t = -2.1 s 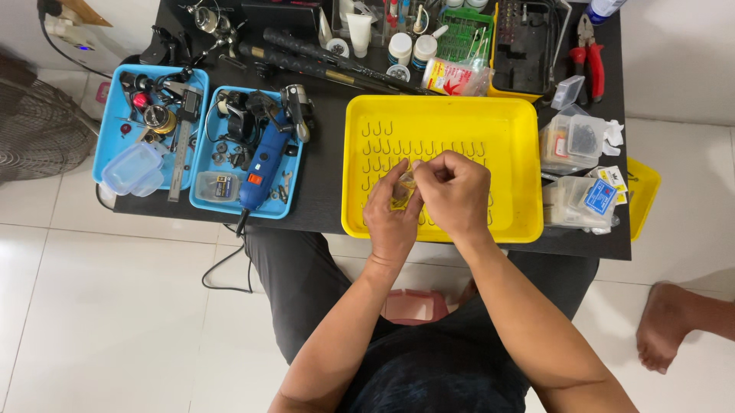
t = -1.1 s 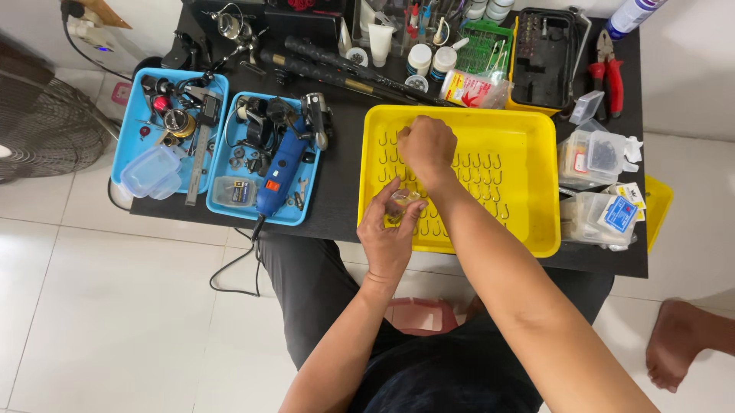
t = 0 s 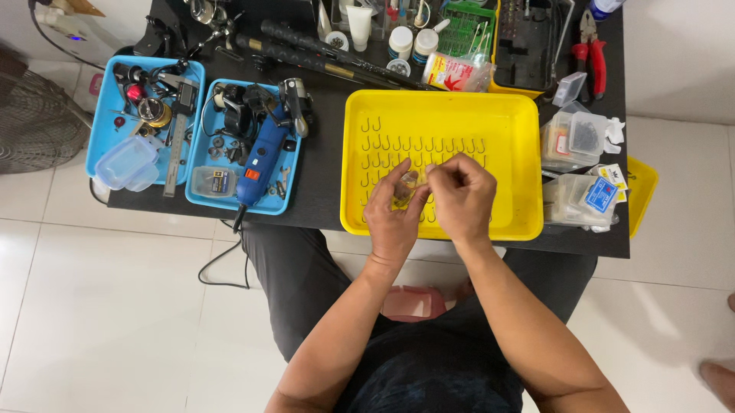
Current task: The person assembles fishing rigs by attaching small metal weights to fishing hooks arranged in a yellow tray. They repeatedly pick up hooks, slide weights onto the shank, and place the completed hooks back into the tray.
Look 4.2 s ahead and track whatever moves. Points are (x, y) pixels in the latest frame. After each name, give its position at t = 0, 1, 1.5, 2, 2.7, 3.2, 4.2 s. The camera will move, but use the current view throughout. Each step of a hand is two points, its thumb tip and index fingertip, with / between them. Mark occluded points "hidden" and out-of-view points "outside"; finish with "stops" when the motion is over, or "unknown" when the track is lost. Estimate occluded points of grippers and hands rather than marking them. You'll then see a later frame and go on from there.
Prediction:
small clear zip bag of hooks: (404, 189) (370, 194) (398, 190) (395, 193) (368, 189) (391, 189) (428, 198)
metal fishing hook: (377, 125) (368, 118) (406, 166) hidden hidden hidden hidden
metal fishing hook: (366, 125) (366, 125) (366, 125) (366, 125) (389, 148) (411, 170) hidden
left hand: (428, 187)/(406, 162) (391, 190)/(365, 168) (419, 187)/(398, 163) (422, 193)/(396, 169) (388, 185)/(360, 162) (414, 184)/(388, 160) (450, 200)/(428, 168)
right hand: (431, 167)/(431, 180) (374, 113)/(378, 123) (415, 156)/(415, 169) (415, 126)/(416, 133) (366, 113)/(374, 123) (416, 151)/(417, 157) (451, 194)/(447, 188)

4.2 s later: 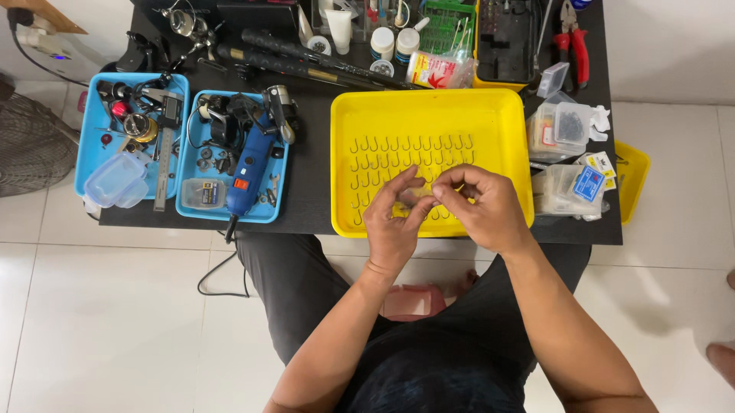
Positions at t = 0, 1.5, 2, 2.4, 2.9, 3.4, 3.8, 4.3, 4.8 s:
small clear zip bag of hooks: (416, 197) (441, 184) (445, 190) (446, 188) (456, 195) (459, 200) (455, 200) (446, 200) (445, 188)
left hand: (438, 198)/(414, 167) (428, 171)/(429, 163) (445, 184)/(438, 170) (432, 180)/(432, 174) (436, 190)/(437, 189) (440, 196)/(441, 196) (433, 194)/(434, 197) (428, 191)/(429, 193) (427, 179)/(426, 180)
right hand: (438, 192)/(433, 186) (455, 173)/(454, 167) (454, 178)/(456, 177) (461, 178)/(463, 179) (447, 197)/(450, 188) (447, 200)/(450, 195) (445, 197)/(450, 194) (454, 195)/(458, 192) (461, 181)/(464, 180)

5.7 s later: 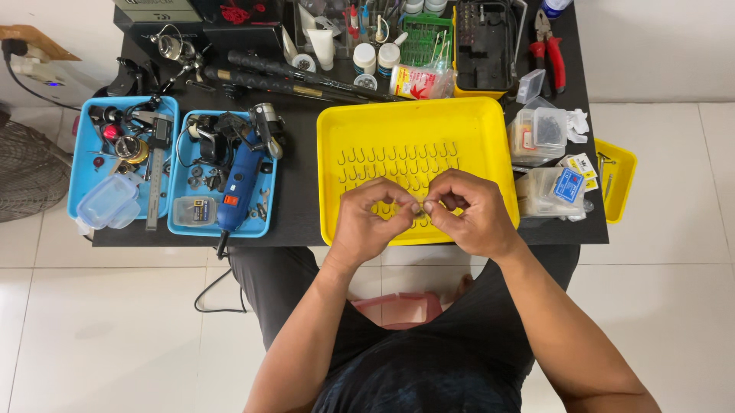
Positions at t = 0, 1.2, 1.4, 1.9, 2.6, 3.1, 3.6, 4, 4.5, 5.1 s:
small clear zip bag of hooks: (421, 211) (416, 187) (455, 139) (474, 121) (468, 124) stops
red and white plastic packet: (421, 83) (421, 83) (421, 83) (421, 83) (421, 82) (430, 92) (413, 203) (410, 215) (411, 217) (409, 197)
left hand: (418, 209)/(414, 206) (403, 192)/(402, 184) (387, 201)/(380, 183) (374, 204)/(371, 190) (383, 207)/(379, 195) (406, 184)/(389, 148) (430, 223)/(403, 179) (423, 224)/(405, 187) (442, 239)/(409, 177) (432, 208)/(406, 167)
right hand: (430, 206)/(430, 207) (429, 175)/(422, 173) (462, 128)/(456, 125) (484, 105)/(478, 104) (440, 78)/(439, 70) (448, 97)/(446, 90) (462, 196)/(453, 173) (445, 213)/(449, 190) (427, 208)/(438, 189) (451, 192)/(436, 194)

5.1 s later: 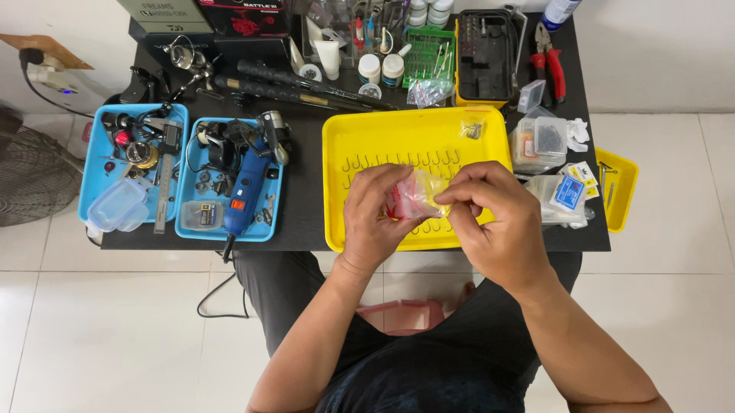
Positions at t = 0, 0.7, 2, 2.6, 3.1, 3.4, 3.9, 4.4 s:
red and white plastic packet: (412, 196) (418, 205) (401, 189) (412, 139) (435, 85) (444, 88) stops
small empty clear zip bag: hidden (432, 199) (479, 189) hidden hidden hidden (428, 173) (430, 188)
left hand: (434, 209)/(409, 170) (436, 208)/(426, 179) (420, 202)/(394, 164) (429, 205)/(385, 155) (408, 212)/(380, 179) (413, 211)/(390, 182) (419, 187)/(416, 171) (420, 204)/(419, 200)
right hand: (453, 194)/(438, 195) (434, 198)/(432, 191) (493, 177)/(485, 163) (428, 137)/(431, 146) (448, 82)/(449, 86) (456, 91)/(466, 94) (433, 172)/(434, 153) (450, 198)/(467, 182)

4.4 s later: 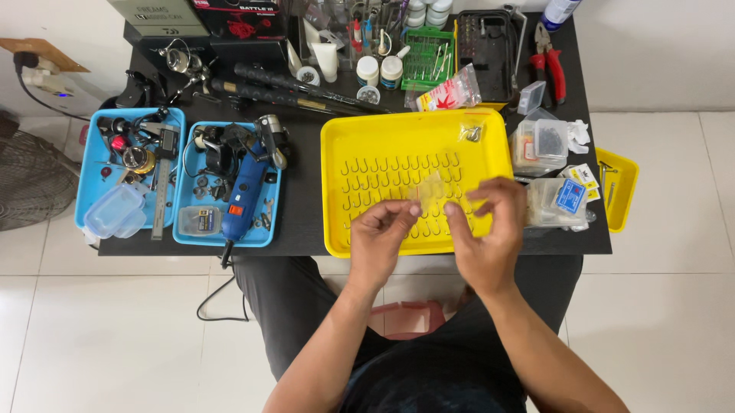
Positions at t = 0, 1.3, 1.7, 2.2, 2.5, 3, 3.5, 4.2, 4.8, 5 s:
small empty clear zip bag: (430, 193) (416, 211) (409, 206) (417, 210) (423, 212) (425, 222) (427, 226) (428, 220) (423, 131) (406, 92)
left hand: (420, 210)/(419, 205) (418, 218)/(414, 225) (419, 220)/(412, 226) (424, 222)/(421, 222) (423, 221)/(418, 226) (431, 235)/(427, 212) (447, 243)/(445, 203) (445, 236)/(438, 198) (404, 212)/(391, 182) (401, 220)/(392, 198)
right hand: (450, 204)/(468, 188) (432, 214)/(438, 217) (429, 219)/(433, 219) (434, 221)/(433, 221) (433, 219)/(439, 227) (442, 219)/(446, 207) (441, 227)/(447, 202) (441, 213)/(438, 201) (436, 131)/(438, 126) (419, 78)/(420, 78)

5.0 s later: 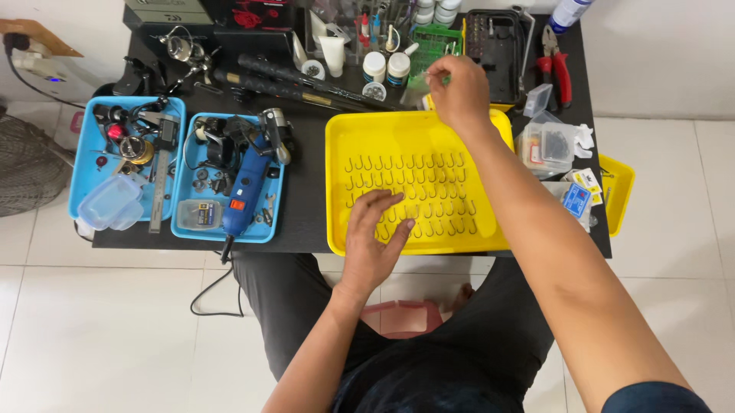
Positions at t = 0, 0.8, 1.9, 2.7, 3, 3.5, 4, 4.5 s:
small empty clear zip bag: (417, 91) (399, 90) (405, 101) stops
small empty clear zip bag: hidden hidden (466, 128) (455, 208) (449, 218) (449, 218) (451, 218) (454, 222)
left hand: (411, 221)/(402, 198) (413, 228)/(407, 212) (413, 208)/(407, 191) (446, 216)/(444, 201) (450, 225)/(442, 218) (443, 229)/(445, 223) (452, 231)/(451, 225) (451, 224)/(446, 227)
right hand: (429, 78)/(430, 77) (420, 76)/(411, 62) (485, 111)/(492, 108) (467, 216)/(463, 212) (448, 229)/(451, 221) (450, 231)/(448, 227) (453, 229)/(456, 230) (455, 224)/(456, 225)

